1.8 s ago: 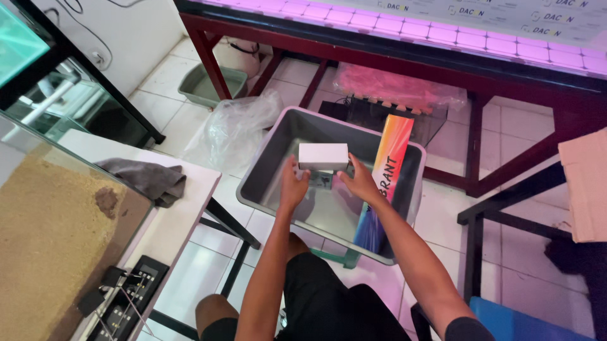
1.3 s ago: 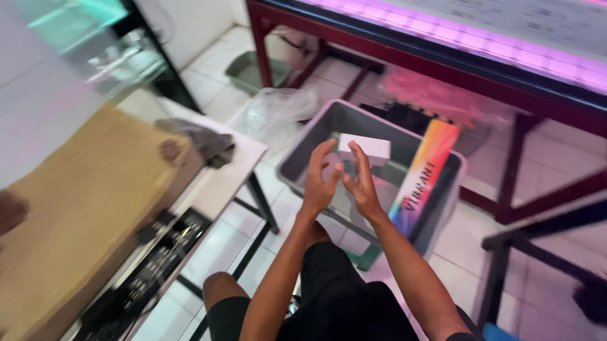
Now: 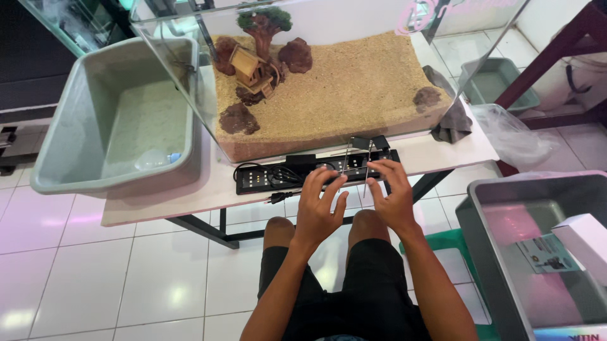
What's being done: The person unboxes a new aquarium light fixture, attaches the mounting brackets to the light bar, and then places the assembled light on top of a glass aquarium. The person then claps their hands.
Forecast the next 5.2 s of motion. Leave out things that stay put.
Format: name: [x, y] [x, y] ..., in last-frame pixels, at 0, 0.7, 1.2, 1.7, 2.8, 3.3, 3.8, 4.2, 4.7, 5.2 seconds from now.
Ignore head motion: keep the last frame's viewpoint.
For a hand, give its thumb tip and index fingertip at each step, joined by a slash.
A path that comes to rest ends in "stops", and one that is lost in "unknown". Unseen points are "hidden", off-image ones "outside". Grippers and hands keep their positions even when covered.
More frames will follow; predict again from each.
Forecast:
black LED light bar with cord and adapter: [316, 171] [316, 171] [316, 171] [316, 171] [316, 171] [316, 171] [316, 171] [316, 171] [326, 170] [329, 181]
wire mounting bracket with black clip: [357, 155] [358, 157] [350, 163] [338, 198] [321, 194] [316, 213] [254, 203] [298, 219] [300, 212] [304, 214]
wire mounting bracket with black clip: [376, 146] [376, 146] [376, 146] [376, 146] [375, 184] [352, 235] [370, 216] [335, 176] [329, 174] [332, 187]
left hand: [347, 191]/[346, 176] [351, 196]/[353, 209] [347, 182]/[362, 187] [351, 190]/[355, 185] [350, 202]/[350, 186] [322, 226]/[321, 234] [299, 205]/[287, 206] [324, 207]/[316, 213] [321, 197]/[312, 202] [316, 195]/[310, 203]
right hand: [369, 176]/[369, 162] [364, 178]/[363, 200] [372, 181]/[367, 196] [373, 207]/[370, 212] [377, 178]/[384, 167] [357, 228]/[340, 201] [353, 225]/[355, 211] [335, 198]/[341, 172] [336, 192]/[331, 167] [340, 205]/[338, 181]

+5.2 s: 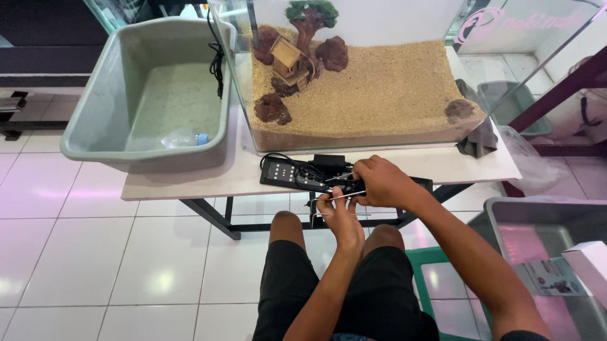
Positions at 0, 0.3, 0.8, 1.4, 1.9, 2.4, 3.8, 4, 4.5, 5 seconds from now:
black LED light bar with cord and adapter: [345, 180] [345, 186] [299, 187] [270, 189] [260, 193] [258, 198] [263, 195] [260, 196] stops
wire mounting bracket with black clip: [320, 208] [322, 216] [289, 223] [245, 220] [234, 222] [232, 227] [239, 230] [234, 234] [237, 237] [238, 238]
wire mounting bracket with black clip: [353, 185] [355, 197] [363, 217] [425, 280] [424, 274] [422, 270] [410, 246] [412, 228] [397, 219] [387, 209]
left hand: [336, 190]/[328, 198] [343, 187]/[325, 191] [313, 193]/[290, 190] [260, 193]/[246, 187] [243, 196]/[238, 192] [239, 199]/[235, 193] [255, 201]/[240, 195] [250, 205]/[235, 200] stops
right hand: [358, 203]/[359, 179] [358, 209]/[359, 188] [342, 237]/[359, 200] [418, 232]/[389, 230] [400, 237]/[380, 250] [395, 236]/[374, 247] [382, 212]/[370, 226] [454, 200]/[386, 182] [399, 218]/[391, 188] [392, 202]/[382, 179]

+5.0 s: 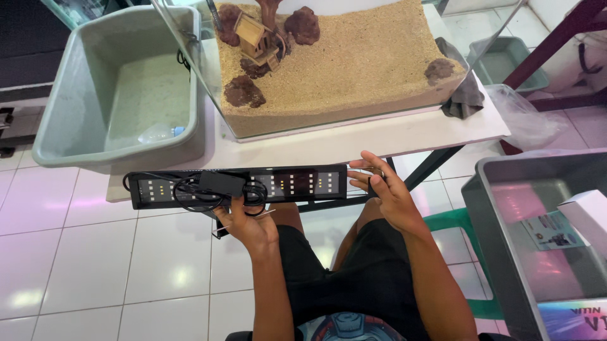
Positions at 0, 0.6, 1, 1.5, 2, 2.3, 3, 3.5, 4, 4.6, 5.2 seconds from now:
black LED light bar with cord and adapter: [239, 187] [242, 184] [276, 181] [307, 182] [331, 180] [342, 175] [368, 177] [359, 192] [363, 208] [363, 210] [363, 214]
wire mounting bracket with black clip: [226, 228] [230, 226] [257, 218] [278, 208] [289, 199] [297, 194] [252, 181] [263, 159] [237, 146] [234, 177] [233, 193]
wire mounting bracket with black clip: [371, 184] [362, 182] [393, 195] [396, 227] [400, 263] [401, 259] [405, 250] [441, 250] [445, 239] [437, 231] [438, 232]
left hand: [237, 193]/[218, 193] [242, 187]/[222, 190] [285, 187]/[257, 187] [321, 183]/[296, 181] [316, 185]/[311, 183] [328, 186]/[327, 182] [270, 178]/[271, 177] [272, 163]/[273, 149] [214, 162]/[227, 139] [209, 201]/[228, 153] [211, 215]/[227, 161]
right hand: [375, 176]/[365, 154] [366, 176]/[356, 155] [323, 215]/[331, 158] [320, 220]/[306, 172] [323, 215]/[330, 153] [330, 201]/[350, 148] [356, 208]/[380, 153] [358, 218]/[371, 168] [369, 232]/[373, 189] [370, 231]/[375, 198] [371, 235]/[375, 200]

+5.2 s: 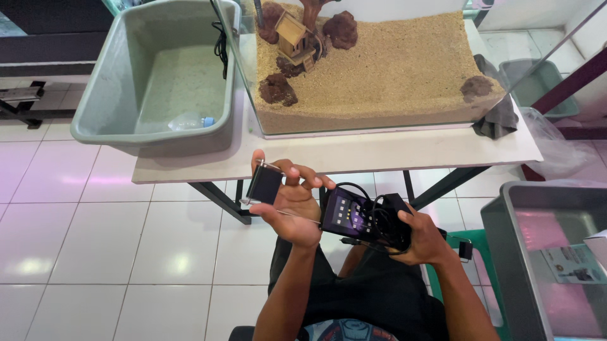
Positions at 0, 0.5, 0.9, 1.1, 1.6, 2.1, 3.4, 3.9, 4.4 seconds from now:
black LED light bar with cord and adapter: [385, 224] [384, 222] [385, 222] [384, 222] [385, 222] [387, 222] [385, 220] [381, 215] [381, 212]
wire mounting bracket with black clip: [271, 189] [269, 187] [273, 183] [273, 185] [274, 182] [276, 178] [280, 176] [281, 170] [278, 168]
wire mounting bracket with black clip: [463, 251] [464, 252] [466, 255] [466, 253] [468, 254] [470, 252] [474, 256] [482, 263] [495, 255]
left hand: [248, 209]/[268, 157] [245, 210]/[270, 164] [249, 205]/[265, 155] [249, 207]/[272, 159] [250, 202]/[271, 158] [256, 196]/[267, 149] [262, 196]/[248, 156] [271, 187]/[269, 158] [275, 184]/[274, 165]
right hand: [390, 245]/[400, 211] [390, 245]/[401, 210] [390, 243]/[400, 210] [390, 244]/[400, 211] [390, 244]/[400, 209] [394, 243]/[401, 209] [391, 242]/[397, 207] [384, 241]/[386, 198] [385, 239]/[375, 188]

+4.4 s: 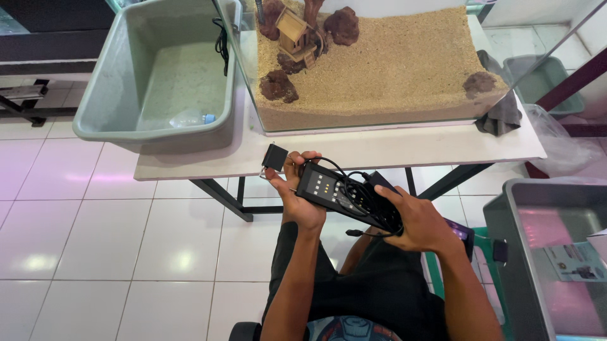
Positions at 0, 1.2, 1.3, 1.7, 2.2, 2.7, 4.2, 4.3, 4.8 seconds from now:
black LED light bar with cord and adapter: [381, 209] [390, 192] [390, 192] [392, 194] [393, 199] [393, 204] stops
wire mounting bracket with black clip: [278, 165] [260, 178] [259, 178] [262, 183] [261, 187] [267, 191] [278, 194] stops
wire mounting bracket with black clip: [496, 253] [517, 205] [516, 204] [512, 195] [506, 190] [498, 191] [486, 196] stops
left hand: [275, 181]/[274, 161] [250, 180]/[248, 170] [244, 180]/[250, 170] [242, 181]/[256, 163] [238, 174]/[266, 167] [241, 173]/[274, 178] [261, 168]/[285, 180] [265, 168]/[284, 181] [265, 170]/[281, 183]
right hand: [385, 236]/[375, 185] [388, 213]/[361, 173] [388, 209]/[361, 171] [389, 210]/[358, 170] [393, 218]/[358, 177] [392, 219]/[355, 181] stops

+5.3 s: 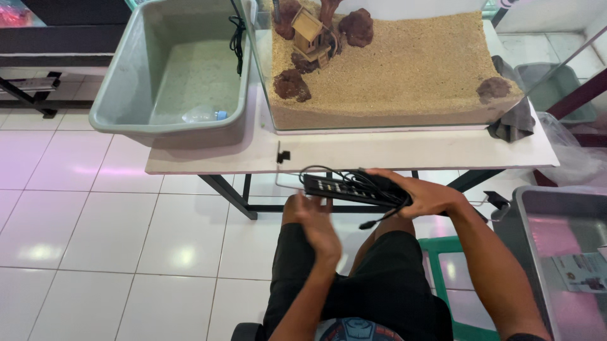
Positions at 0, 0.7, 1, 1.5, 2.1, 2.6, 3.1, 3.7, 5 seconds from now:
black LED light bar with cord and adapter: [394, 197] [339, 201] [304, 196] [287, 194] [290, 196] [289, 195] [292, 195] [285, 200] [284, 199]
wire mounting bracket with black clip: [284, 166] [212, 169] [170, 171] [143, 159] [145, 178] [141, 176] [149, 174] [151, 180] [164, 174]
wire mounting bracket with black clip: [495, 203] [459, 209] [443, 203] [418, 194] [418, 187] [414, 187] [416, 184] [408, 184] [400, 184]
left hand: [299, 213]/[299, 191] [337, 179]/[327, 171] [308, 188]/[302, 170] [281, 184]/[283, 165] [280, 186]/[282, 166] [278, 185]/[281, 166] [281, 185]/[282, 167] [270, 185]/[271, 174] [270, 183]/[269, 179]
right hand: [395, 215]/[365, 169] [345, 221]/[316, 171] [369, 205]/[373, 179] [410, 197]/[406, 177] [419, 183]/[403, 168] [429, 185]/[415, 179] [437, 178]/[427, 175] [420, 179]/[406, 170] [400, 183]/[393, 174]

